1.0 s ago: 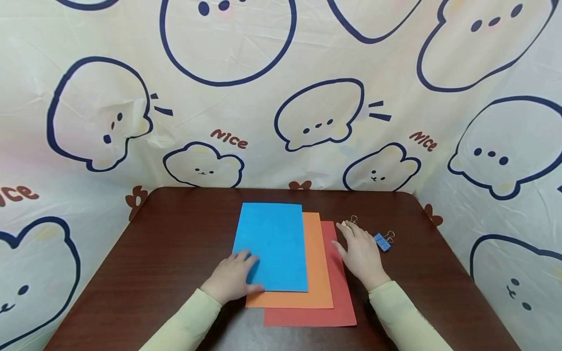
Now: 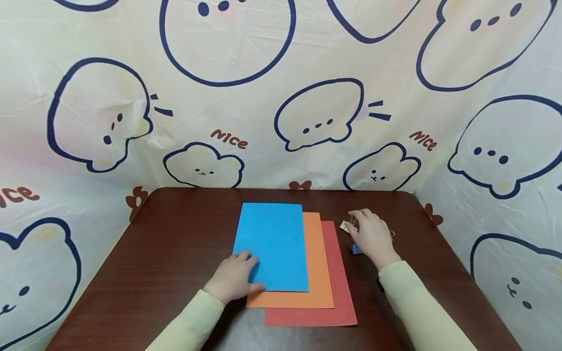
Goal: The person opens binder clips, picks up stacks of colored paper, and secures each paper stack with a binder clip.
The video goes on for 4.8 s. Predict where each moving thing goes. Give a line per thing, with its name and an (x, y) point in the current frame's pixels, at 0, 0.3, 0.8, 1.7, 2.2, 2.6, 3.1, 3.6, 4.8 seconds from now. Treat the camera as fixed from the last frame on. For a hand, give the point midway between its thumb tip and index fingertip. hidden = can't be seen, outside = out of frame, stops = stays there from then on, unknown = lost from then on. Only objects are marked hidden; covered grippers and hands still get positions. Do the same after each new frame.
yellow binder clip: (346, 226) (346, 226) (346, 226) (348, 227) (348, 225) (345, 223) (341, 227) (337, 226) (332, 237)
right hand: (342, 219) (342, 217) (343, 213) (345, 220) (344, 219) (342, 220) (338, 224) (333, 230) (326, 236)

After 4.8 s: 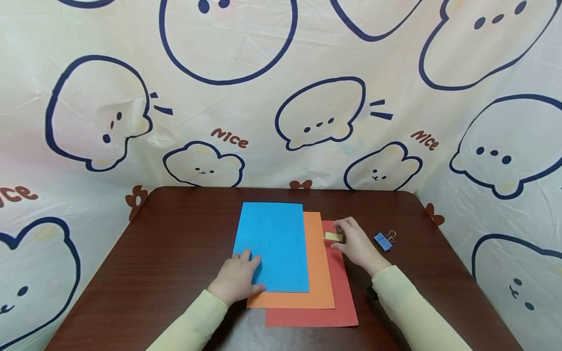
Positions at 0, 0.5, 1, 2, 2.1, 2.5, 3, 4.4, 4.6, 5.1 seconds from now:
yellow binder clip: (333, 237) (330, 239) (323, 239) (322, 239) (321, 239) (321, 240) (321, 241) stops

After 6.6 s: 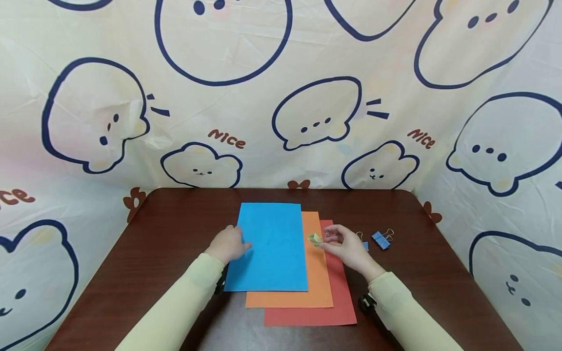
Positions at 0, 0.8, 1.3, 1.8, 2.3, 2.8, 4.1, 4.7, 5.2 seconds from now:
left hand: (239, 240) (239, 241) (239, 243) (240, 245) (240, 248) (241, 248) (237, 227) stops

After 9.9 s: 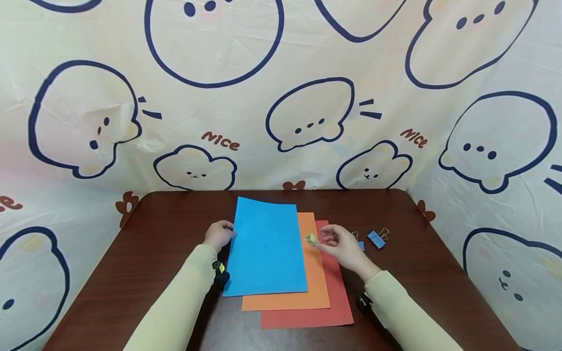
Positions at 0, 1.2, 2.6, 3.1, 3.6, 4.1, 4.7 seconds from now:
yellow binder clip: (312, 240) (300, 218) (280, 197) (277, 195) (273, 194) (271, 198) (271, 201)
right hand: (313, 238) (299, 216) (277, 196) (275, 193) (270, 192) (268, 195) (267, 197)

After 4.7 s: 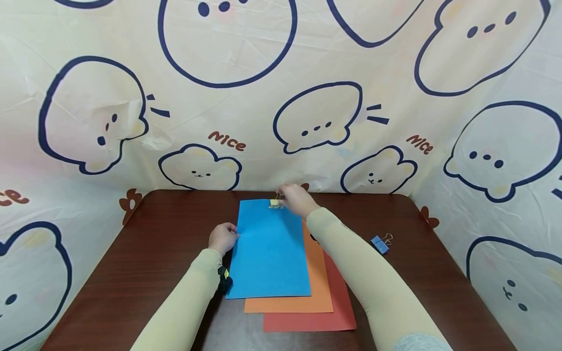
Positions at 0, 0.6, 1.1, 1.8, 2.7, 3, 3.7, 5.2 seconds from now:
left hand: (232, 235) (232, 235) (232, 235) (233, 235) (232, 235) (232, 234) (232, 231) (248, 248)
right hand: (272, 199) (272, 199) (272, 199) (272, 198) (284, 228) (289, 237) (293, 258) (293, 273)

